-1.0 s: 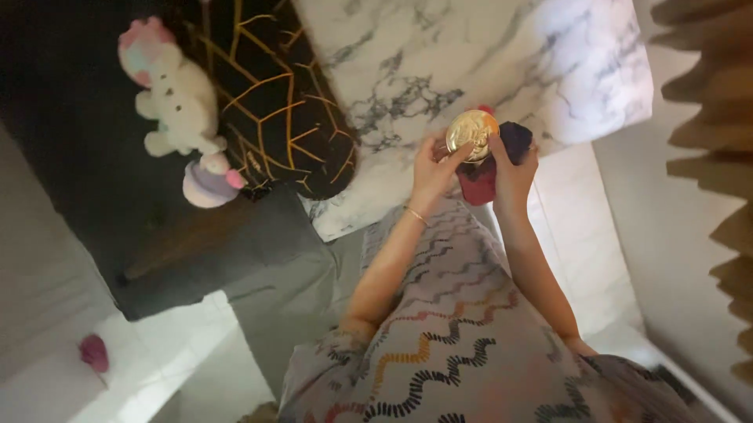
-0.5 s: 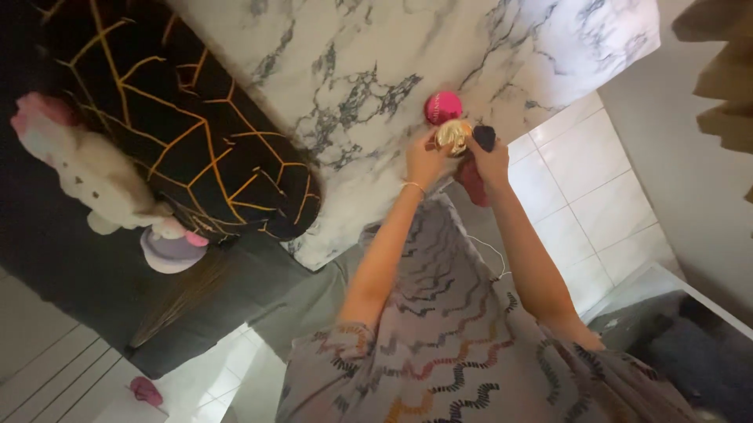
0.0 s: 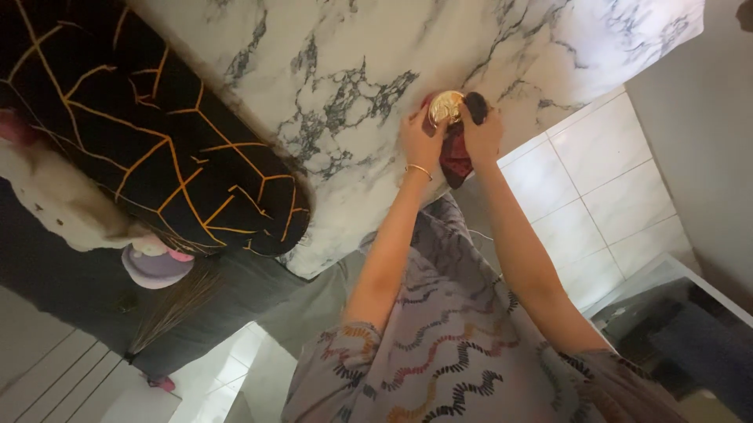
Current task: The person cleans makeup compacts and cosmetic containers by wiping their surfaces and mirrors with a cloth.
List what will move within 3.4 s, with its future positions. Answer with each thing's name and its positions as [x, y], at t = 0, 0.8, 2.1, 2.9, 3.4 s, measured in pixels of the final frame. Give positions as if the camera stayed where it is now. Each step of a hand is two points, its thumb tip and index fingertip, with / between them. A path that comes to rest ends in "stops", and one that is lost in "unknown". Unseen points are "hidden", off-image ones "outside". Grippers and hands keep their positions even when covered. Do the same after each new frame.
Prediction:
round gold-lidded cosmetic jar: [447, 109] [444, 129] [432, 151] [234, 416] outside
dark red and navy cloth: [459, 147] [469, 132] [461, 105] outside outside
round pink cosmetic container: [431, 109] [424, 127] [422, 131] hidden hidden
left hand: [446, 119]/[426, 105] [444, 129]/[417, 116] [433, 150]/[407, 111] outside/[196, 359] outside
right hand: [460, 104]/[473, 100] [469, 117]/[471, 108] [462, 132]/[451, 108] outside/[212, 369] outside

